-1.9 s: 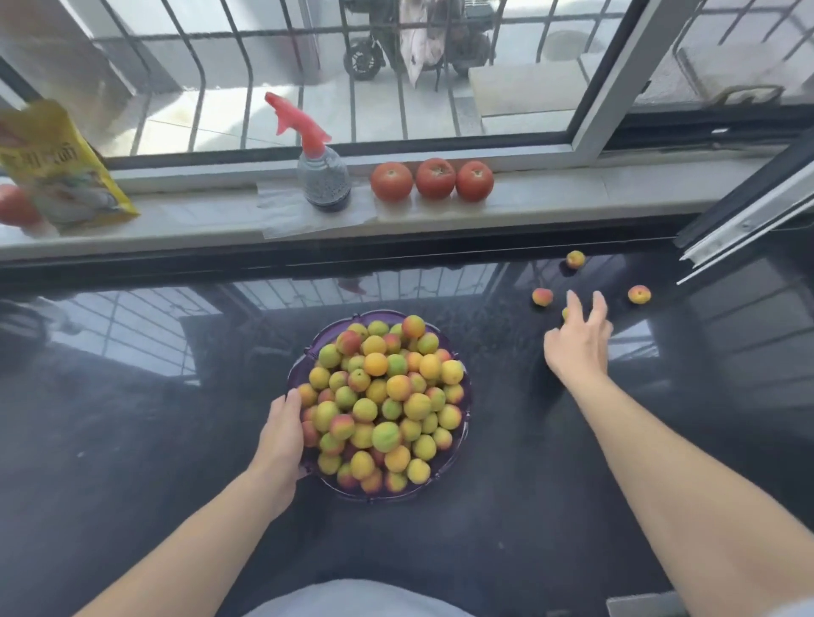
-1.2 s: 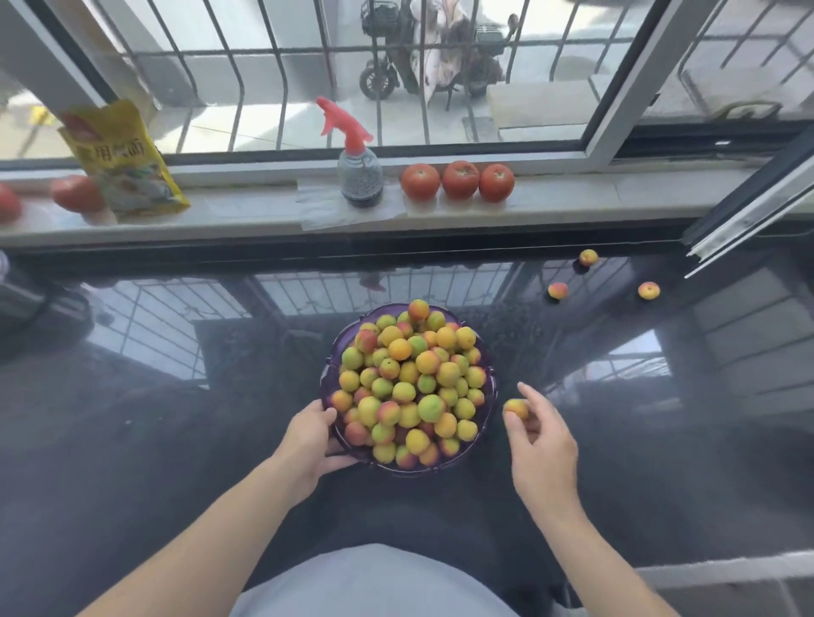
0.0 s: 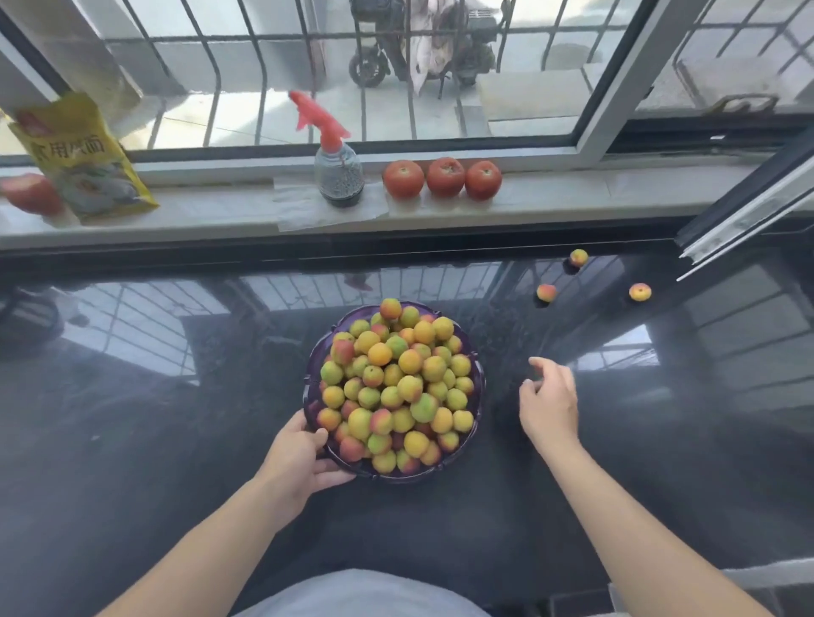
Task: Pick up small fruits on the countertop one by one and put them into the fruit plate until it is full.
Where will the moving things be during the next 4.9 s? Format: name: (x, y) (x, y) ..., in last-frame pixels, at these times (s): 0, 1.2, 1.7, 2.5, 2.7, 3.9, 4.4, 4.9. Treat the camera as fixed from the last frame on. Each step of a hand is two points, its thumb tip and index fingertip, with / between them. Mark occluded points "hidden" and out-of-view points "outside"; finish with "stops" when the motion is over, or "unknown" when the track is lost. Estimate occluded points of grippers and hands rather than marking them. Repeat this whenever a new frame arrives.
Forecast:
purple fruit plate filled with small fruits: (394, 391) (408, 371) (410, 372) (410, 376) (410, 376) (400, 378) stops
small red-blushed apricot: (547, 293) (455, 365) (407, 355) hidden hidden hidden hidden hidden
small yellow-green apricot: (579, 257) (579, 257) (579, 257) (579, 257) (577, 254) (430, 374) (420, 383) (419, 383)
left hand: (319, 436)/(336, 408) (358, 432)/(368, 420) (347, 421)/(350, 404) (334, 336)/(358, 345) (332, 335)/(356, 345) (341, 428)/(354, 423) (342, 429)/(354, 422) (345, 443)/(355, 415)
right hand: (534, 382)/(529, 361) (444, 377)/(454, 351) (403, 367)/(414, 329) (563, 279)/(565, 252) (569, 277)/(565, 259) (435, 386)/(427, 353) (413, 402)/(424, 381) (420, 399)/(438, 391)

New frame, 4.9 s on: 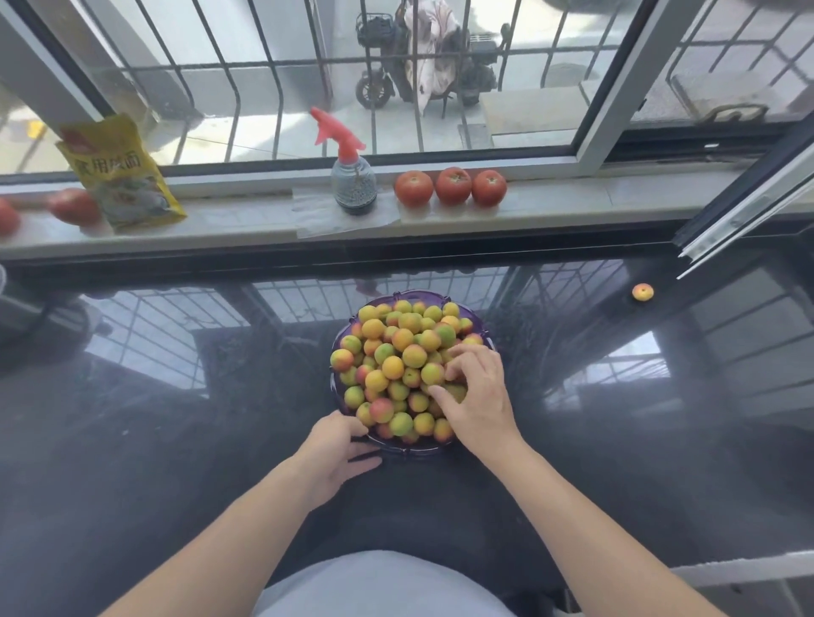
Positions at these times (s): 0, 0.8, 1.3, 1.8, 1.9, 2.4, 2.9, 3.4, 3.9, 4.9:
purple fruit plate filled with small fruits: (412, 373) (451, 334) (451, 334) (456, 336) (451, 343) (386, 401) (383, 402) (379, 408) stops
small yellow-red apricot: (642, 293) (642, 293) (617, 306) (570, 364) (570, 374) (431, 396) (413, 402) (414, 401) hidden hidden
left hand: (362, 434)/(370, 409) (417, 386)/(423, 358) (419, 383)/(417, 356) (418, 386)/(427, 354) (409, 395)/(419, 362) (320, 443)/(327, 414) (308, 444)/(311, 424) (403, 410)/(408, 359) (377, 452)/(386, 407) (366, 400)/(364, 381)
right hand: (433, 391)/(451, 382) (618, 319)/(629, 290) (623, 319)/(619, 299) (561, 368)/(571, 351) (558, 377)/(567, 358) (426, 408)/(430, 387) (411, 405)/(421, 405) (422, 401)/(419, 366) (406, 384)/(412, 356) (446, 344)/(437, 328)

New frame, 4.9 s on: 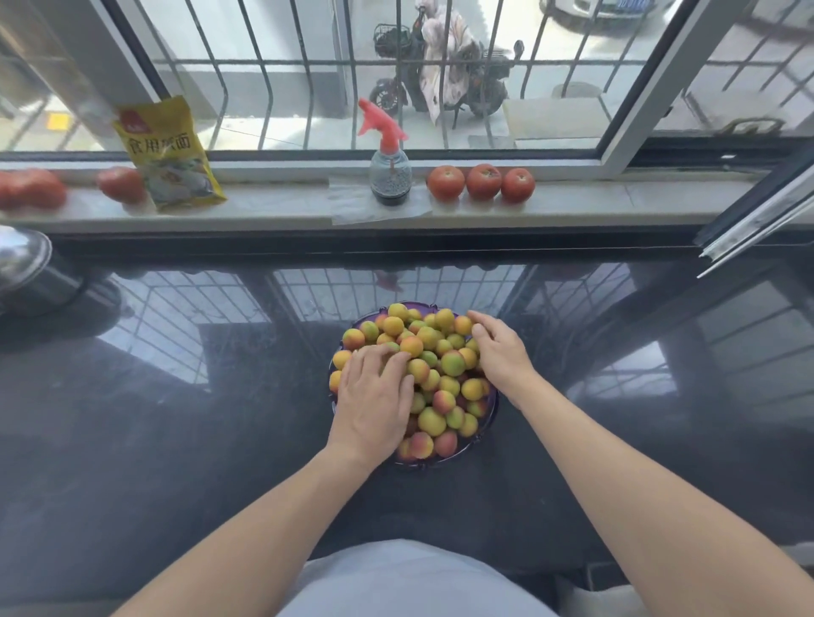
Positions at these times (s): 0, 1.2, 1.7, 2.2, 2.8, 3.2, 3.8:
left hand: (405, 373)/(401, 358) (391, 395)/(399, 382) (370, 404)/(374, 372) (401, 410)/(406, 378) (385, 443)/(395, 418) (387, 415)/(387, 400) (390, 465)/(387, 431)
right hand: (478, 326)/(469, 313) (462, 341)/(458, 325) (478, 407)/(475, 391) (473, 418)/(475, 401) (440, 414)/(446, 389) (433, 415)/(428, 404) (420, 444)/(413, 433)

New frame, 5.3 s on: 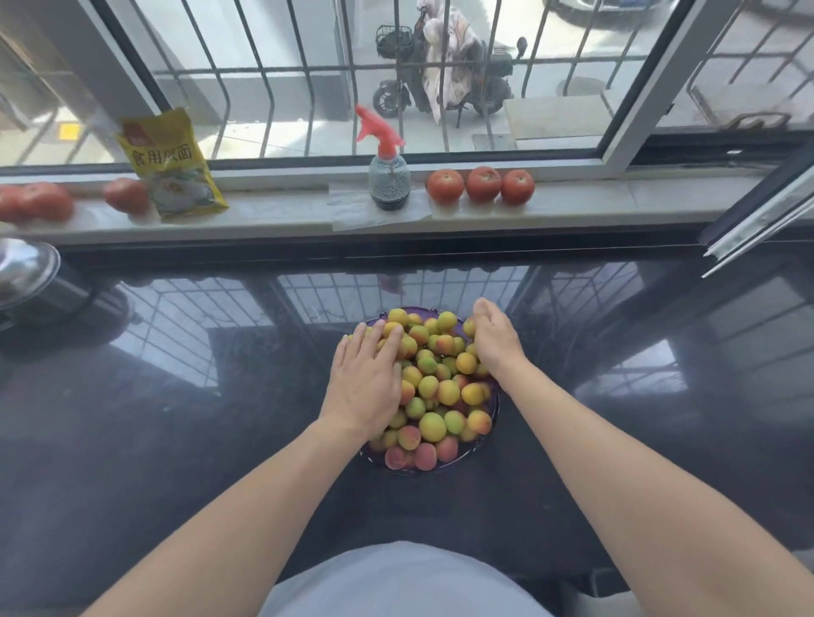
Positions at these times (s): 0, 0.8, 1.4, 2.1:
purple fruit plate filled with small fruits: (417, 389) (417, 389) (417, 389) (389, 374)
left hand: (396, 359)/(396, 321) (407, 328)/(407, 295) (334, 373)/(312, 359) (298, 380)/(341, 381)
right hand: (481, 302)/(478, 301) (469, 338)/(473, 317) (456, 368)/(454, 351) (456, 367)/(441, 367)

